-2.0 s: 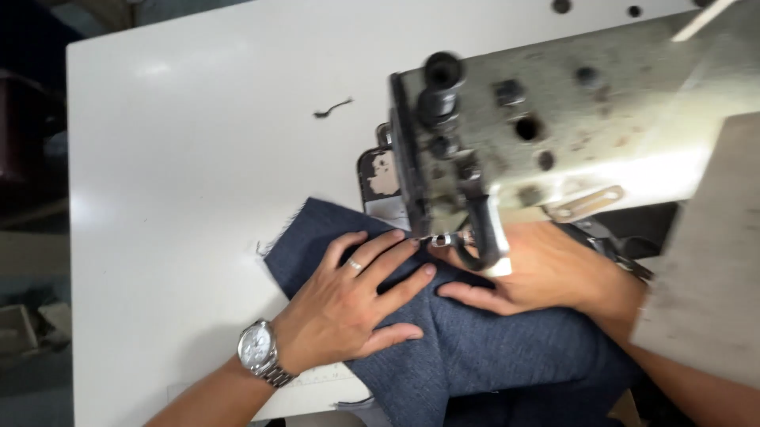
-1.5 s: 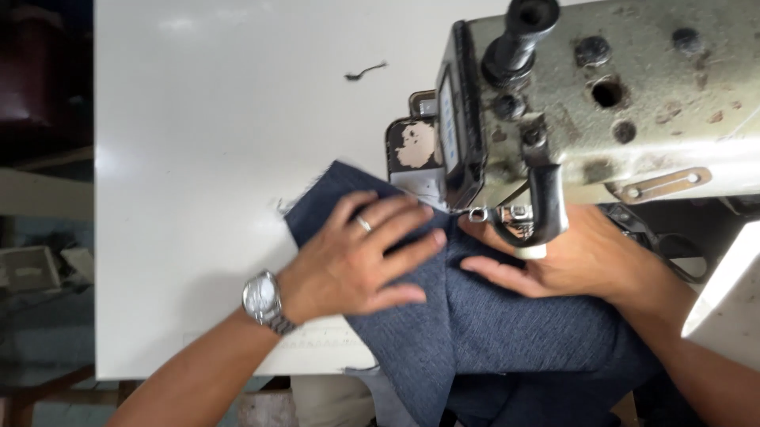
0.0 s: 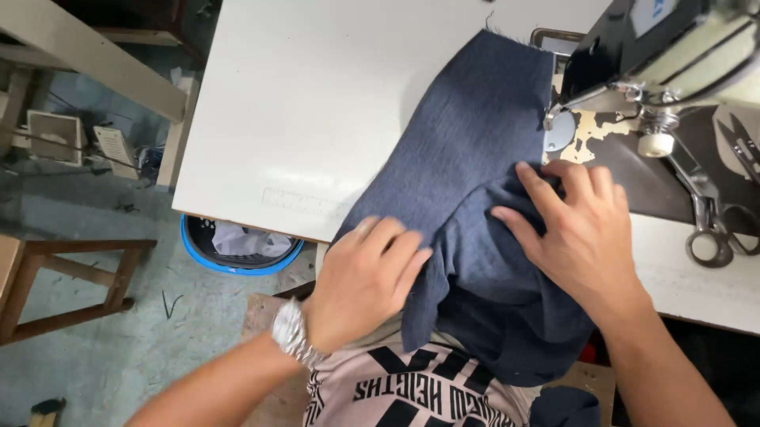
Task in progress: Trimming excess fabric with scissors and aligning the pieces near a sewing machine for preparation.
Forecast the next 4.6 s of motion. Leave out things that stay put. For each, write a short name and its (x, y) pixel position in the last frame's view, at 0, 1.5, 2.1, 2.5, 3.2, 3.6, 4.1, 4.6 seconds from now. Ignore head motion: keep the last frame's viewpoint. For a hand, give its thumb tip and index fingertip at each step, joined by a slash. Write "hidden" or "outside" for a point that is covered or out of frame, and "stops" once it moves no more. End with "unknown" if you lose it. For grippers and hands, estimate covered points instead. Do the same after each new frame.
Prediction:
blue denim garment piece: (469, 208) (488, 368) (519, 367) (534, 355) (534, 345) (524, 344) (502, 370) (499, 355)
left hand: (428, 250)/(411, 254) (368, 359)/(396, 339) (485, 370)/(467, 352) (520, 384)/(499, 354) (530, 342)/(503, 343) (459, 300)/(463, 322) (465, 336)/(450, 350) (471, 328)/(453, 322)
right hand: (498, 210)/(524, 169) (629, 380)/(614, 368) (592, 415)/(582, 385) (547, 374)/(555, 387) (541, 362)/(562, 372) (558, 375)/(568, 377) (533, 401)/(541, 384) (535, 367)/(533, 352)

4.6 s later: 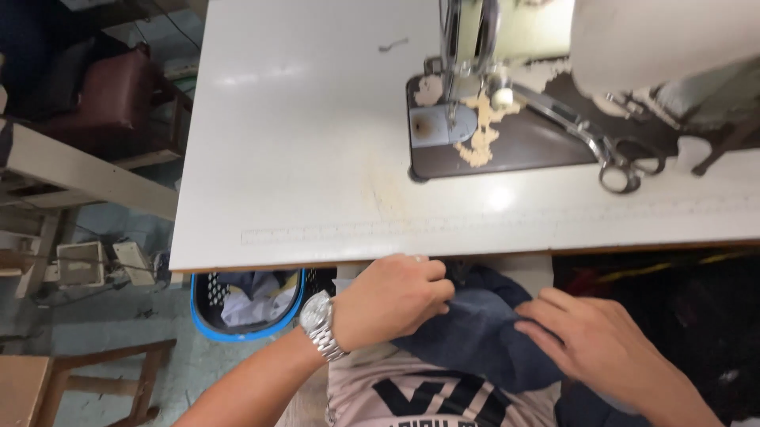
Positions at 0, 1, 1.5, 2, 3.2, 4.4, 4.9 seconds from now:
blue denim garment piece: (481, 326) (346, 251) (417, 194) (412, 201) (427, 205) (351, 215) (338, 213)
left hand: (446, 305)/(426, 303) (275, 200)/(277, 202) (377, 195)/(374, 195) (341, 217)/(335, 215) (395, 252)/(396, 225) (296, 194)/(306, 197) (425, 268)/(417, 226)
right hand: (520, 330)/(516, 319) (430, 245)/(437, 241) (491, 236)/(494, 227) (508, 280)/(515, 215) (474, 270)/(485, 250) (469, 333)/(490, 291) (435, 253)/(441, 222)

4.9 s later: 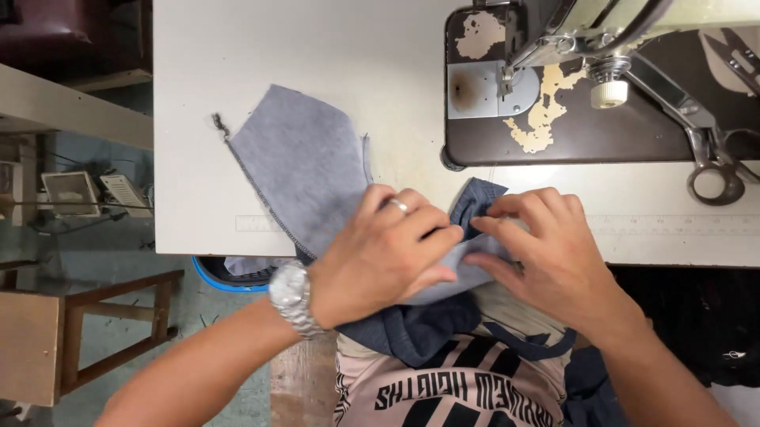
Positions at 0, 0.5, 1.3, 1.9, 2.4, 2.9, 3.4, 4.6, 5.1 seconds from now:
blue denim garment piece: (350, 208) (434, 260) (428, 239) (438, 241) (432, 244) (404, 237) (413, 236) stops
small dark thread snips: (736, 58) hidden hidden (581, 213) (556, 195) (568, 230) (536, 202) stops
left hand: (453, 281)/(450, 237) (451, 212)/(454, 214) (479, 168)/(486, 166) (510, 187)/(515, 179) (514, 194)/(522, 184) (490, 189)/(488, 185) (492, 182)/(495, 185) stops
right hand: (466, 260)/(476, 225) (513, 229)/(519, 226) (746, 73)/(724, 42) (554, 226)/(537, 202) (526, 202)/(520, 191) (529, 239)/(540, 209) (512, 196)/(523, 181) stops

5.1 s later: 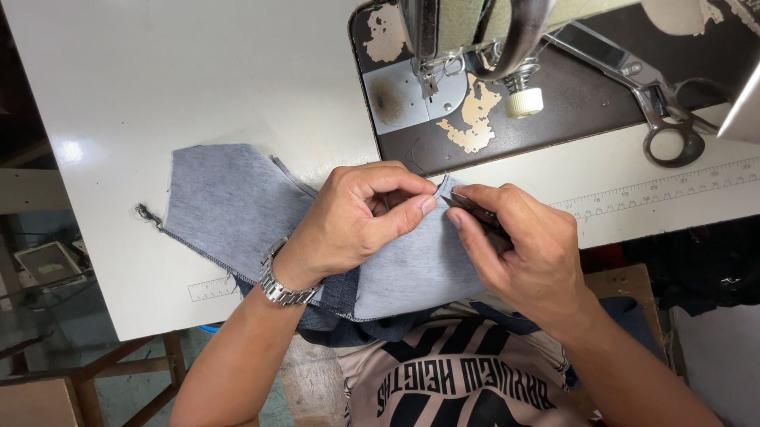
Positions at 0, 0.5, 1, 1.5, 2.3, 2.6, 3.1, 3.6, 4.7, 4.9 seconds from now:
blue denim garment piece: (366, 279) (363, 276) (361, 279) (364, 281) (362, 285) (369, 303) (343, 273) (319, 277) (333, 217) (332, 218)
small dark thread snips: (479, 215) (478, 213) (476, 216) (469, 222) (459, 220) (509, 206) (505, 243) (501, 281) (474, 257) (473, 255)
left hand: (432, 204)/(437, 202) (431, 201)/(437, 203) (432, 208)/(435, 205) (431, 212)/(431, 213) (433, 217)/(434, 215) (438, 240)/(440, 235) (449, 266)/(442, 293) (424, 285)/(423, 305) (437, 249)/(437, 281) (436, 249)/(437, 282)
right hand: (453, 212)/(461, 193) (452, 211)/(462, 192) (450, 214)/(461, 195) (444, 215)/(456, 194) (447, 219)/(451, 198) (462, 246)/(449, 179) (473, 272)/(476, 279) (484, 299)/(478, 256) (474, 254)/(479, 250) (475, 253)/(485, 249)

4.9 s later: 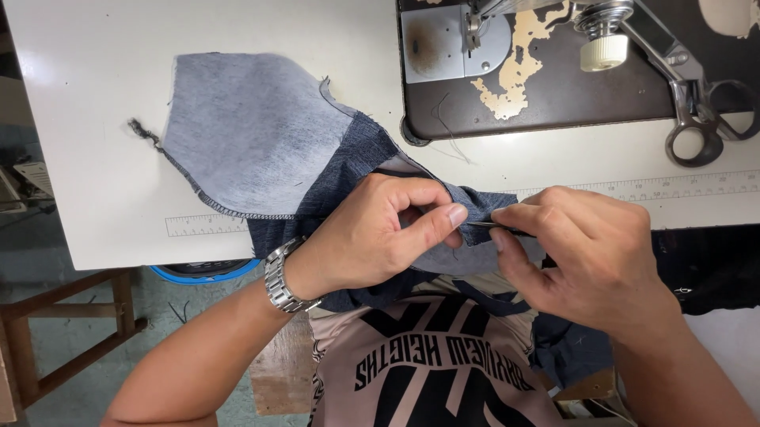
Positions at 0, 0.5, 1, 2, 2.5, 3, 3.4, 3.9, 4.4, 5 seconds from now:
blue denim garment piece: (354, 164) (356, 162) (357, 163) (359, 174) (348, 190) (346, 198) (360, 206) (344, 201) (301, 241) (358, 257)
small dark thread snips: (493, 225) (490, 230) (492, 229) (520, 247) (514, 241) (530, 254) (532, 244) (538, 261) (438, 227) (478, 230)
left hand: (465, 211)/(453, 248) (466, 210)/(455, 249) (466, 213)/(457, 249) (466, 238)/(438, 252) (462, 240)/(452, 251) (460, 245)/(450, 256) (451, 256)/(445, 270) (420, 257)/(401, 270) (359, 296)/(349, 311) (389, 279)/(365, 201)
right hand: (496, 224)/(506, 220) (493, 224)/(501, 226) (494, 223)/(506, 227) (505, 246)/(504, 243) (478, 255)/(483, 242) (476, 259)/(485, 245) (501, 257)/(499, 265) (477, 268)/(467, 228) (398, 244)/(431, 254) (444, 230)/(444, 224)

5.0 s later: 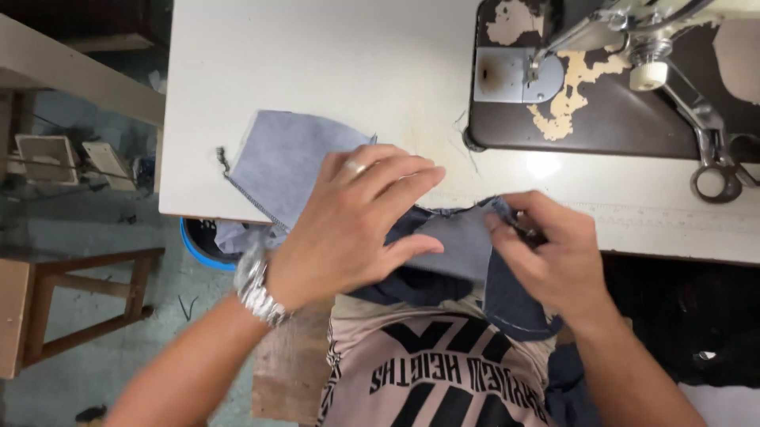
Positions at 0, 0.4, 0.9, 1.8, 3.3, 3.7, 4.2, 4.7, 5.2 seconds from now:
blue denim garment piece: (416, 231) (429, 265) (454, 238) (444, 239) (437, 262) (436, 264) (462, 264) (447, 238) (450, 229)
small dark thread snips: (522, 225) (588, 193) (575, 213) (555, 208) (595, 228) (544, 230) (556, 271) (561, 208) (601, 197)
left hand: (444, 249)/(438, 175) (497, 244)/(492, 211) (518, 208)/(500, 215) (512, 209)/(495, 214) (504, 205)/(483, 205) (493, 205)/(490, 204) (492, 214)/(482, 231) (479, 218)/(469, 214) (491, 201)/(481, 206)
right hand: (491, 222)/(492, 218) (545, 196)/(577, 224) (550, 204)/(556, 189) (530, 198)/(538, 190) (548, 202)/(554, 207) (501, 213)/(510, 201) (522, 243)/(514, 247) (521, 224)/(518, 204) (534, 187)/(553, 164)

